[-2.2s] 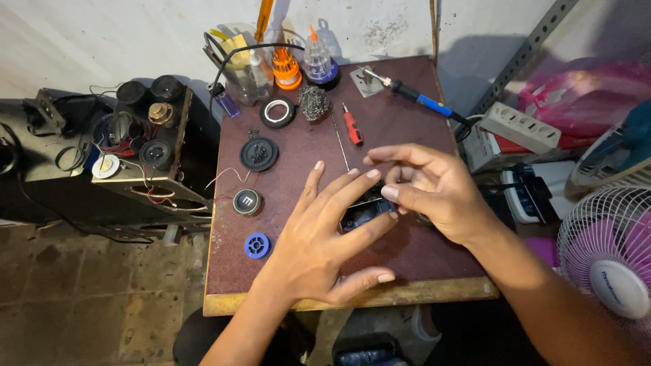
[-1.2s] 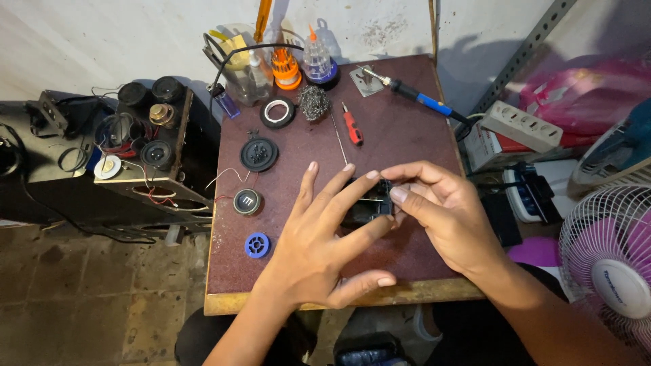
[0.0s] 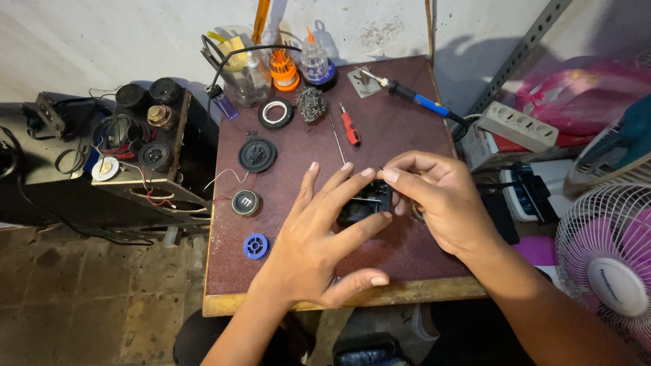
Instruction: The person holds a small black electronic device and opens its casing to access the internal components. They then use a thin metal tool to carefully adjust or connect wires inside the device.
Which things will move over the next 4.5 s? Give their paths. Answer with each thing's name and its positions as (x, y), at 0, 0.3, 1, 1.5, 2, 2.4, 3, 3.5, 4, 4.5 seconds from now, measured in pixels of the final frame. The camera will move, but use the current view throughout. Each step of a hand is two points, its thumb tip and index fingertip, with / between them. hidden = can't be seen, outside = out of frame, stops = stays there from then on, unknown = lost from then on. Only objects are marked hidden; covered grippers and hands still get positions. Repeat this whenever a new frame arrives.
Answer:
left hand: (389, 279)/(388, 220) (388, 278)/(389, 217) (388, 276)/(388, 212) (389, 271)/(386, 208) (391, 265)/(389, 206) (389, 269)/(393, 202) (387, 275)/(389, 203) (366, 231)/(345, 172) (343, 230)/(316, 173) (351, 232)/(328, 165)
right hand: (386, 174)/(384, 179) (390, 174)/(387, 178) (387, 176)/(384, 180) (399, 163)/(384, 177) (402, 163)/(385, 175) (393, 193)/(386, 177) (388, 183)/(385, 182) (386, 178)/(382, 185) (412, 176)/(408, 164) (391, 227)/(393, 215)

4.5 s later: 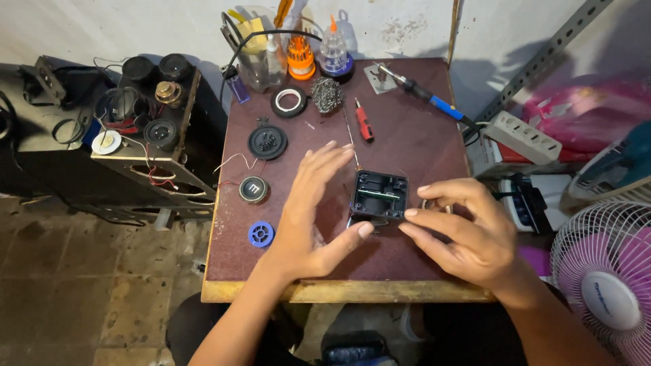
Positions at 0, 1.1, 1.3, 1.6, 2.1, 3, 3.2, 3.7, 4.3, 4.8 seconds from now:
left hand: (369, 227)/(351, 157) (369, 229)/(360, 174) (370, 231)/(359, 176) (371, 231)/(358, 177) (385, 236)/(356, 184) (392, 236)/(356, 211) (382, 232)/(359, 213) (367, 252)/(357, 221) (360, 238)/(357, 237) (354, 224)/(352, 224)
right hand: (406, 225)/(411, 213) (409, 215)/(410, 211) (400, 219)/(398, 215) (387, 217)/(386, 216) (393, 225)/(386, 220) (403, 229)/(397, 223) (404, 228)/(400, 222) (396, 229)/(391, 223) stops

